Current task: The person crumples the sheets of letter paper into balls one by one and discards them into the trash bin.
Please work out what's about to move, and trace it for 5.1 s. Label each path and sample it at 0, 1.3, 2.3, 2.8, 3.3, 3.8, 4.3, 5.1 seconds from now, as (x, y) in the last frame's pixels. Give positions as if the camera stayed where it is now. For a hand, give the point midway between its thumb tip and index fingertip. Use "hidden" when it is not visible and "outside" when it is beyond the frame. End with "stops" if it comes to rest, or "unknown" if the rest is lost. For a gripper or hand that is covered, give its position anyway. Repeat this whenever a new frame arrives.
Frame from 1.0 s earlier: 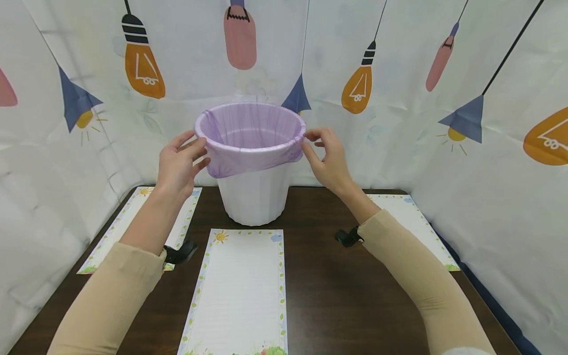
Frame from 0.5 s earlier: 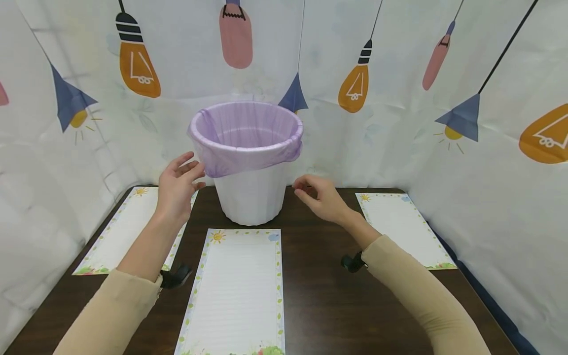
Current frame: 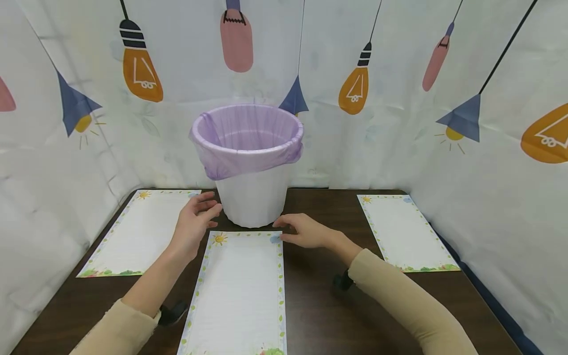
white letter paper with decorated border: (239, 291) (261, 290) (316, 276) (324, 262) (315, 260) (304, 262) (297, 269) (290, 277)
left hand: (206, 199) (233, 273) (254, 281) (269, 286) (265, 281) (254, 268) (249, 264) (245, 264)
right hand: (267, 234) (276, 263) (327, 253) (340, 245) (338, 242) (338, 245) (327, 246) (319, 245)

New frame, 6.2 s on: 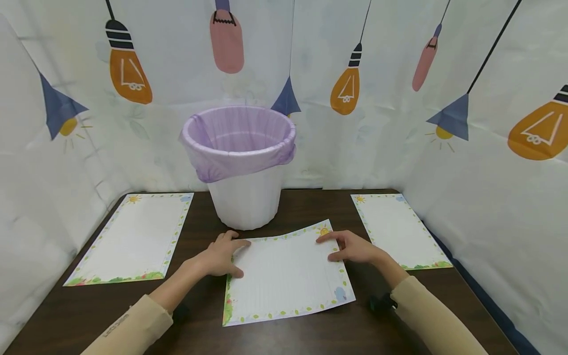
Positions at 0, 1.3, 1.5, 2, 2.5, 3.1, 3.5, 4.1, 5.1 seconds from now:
white letter paper with decorated border: (286, 274) (285, 263) (284, 264) (280, 267) (279, 267) (283, 267) (285, 264) (289, 261) (278, 258)
left hand: (237, 261) (226, 253) (227, 253) (234, 253) (243, 252) (250, 248) (254, 239) (265, 240) (258, 235)
right hand: (315, 252) (328, 230) (325, 235) (311, 240) (293, 240) (282, 246) (283, 239) (279, 230) (287, 219)

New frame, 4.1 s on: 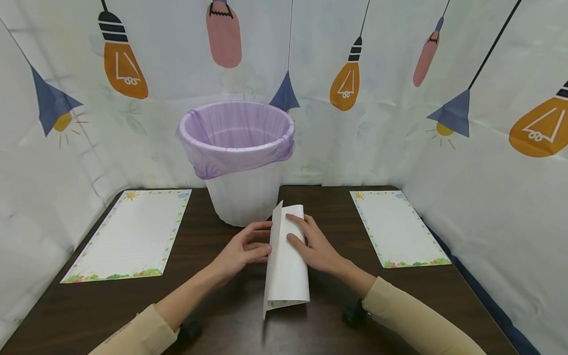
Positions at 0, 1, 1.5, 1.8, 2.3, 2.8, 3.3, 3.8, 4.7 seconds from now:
white letter paper with decorated border: (287, 258) (276, 256) (273, 252) (274, 255) (275, 257) (277, 256) (280, 246) (288, 228) (284, 223)
left hand: (263, 237) (256, 233) (252, 230) (253, 231) (256, 232) (260, 234) (261, 237) (260, 240) (258, 223)
right hand: (277, 228) (285, 216) (277, 249) (274, 259) (270, 262) (270, 251) (276, 242) (283, 231) (277, 236)

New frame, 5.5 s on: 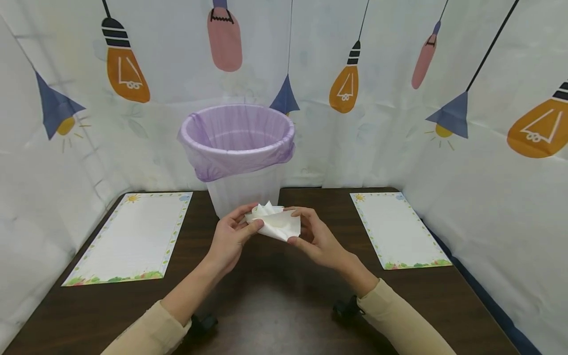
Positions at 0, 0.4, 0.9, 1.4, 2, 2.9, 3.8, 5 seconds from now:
white letter paper with decorated border: (276, 222) (275, 224) (274, 221) (275, 219) (277, 214) (282, 208) (276, 216) (279, 213)
left hand: (252, 215) (251, 218) (253, 216) (257, 225) (257, 220) (260, 215) (265, 212) (271, 213)
right hand: (279, 231) (276, 228) (272, 228) (279, 221) (276, 219) (282, 207) (276, 215) (277, 214)

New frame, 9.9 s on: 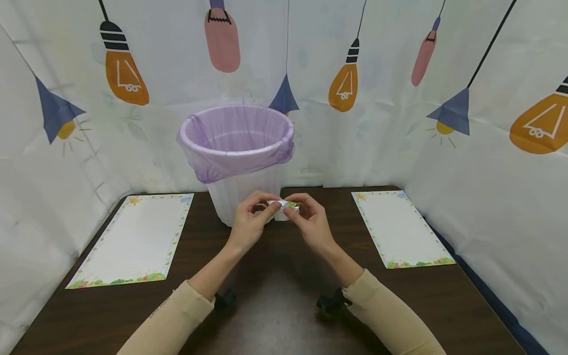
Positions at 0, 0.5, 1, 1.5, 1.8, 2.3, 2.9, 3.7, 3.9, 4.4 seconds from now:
white letter paper with decorated border: (284, 209) (288, 201) (296, 190) (301, 170) (299, 154) (289, 131) (273, 120) hidden hidden hidden
left hand: (271, 204) (256, 193) (207, 163) (169, 141) (167, 135) (173, 135) stops
right hand: (276, 206) (282, 201) (290, 190) (294, 170) (292, 155) (283, 132) (261, 120) (283, 114) (295, 123) (320, 151)

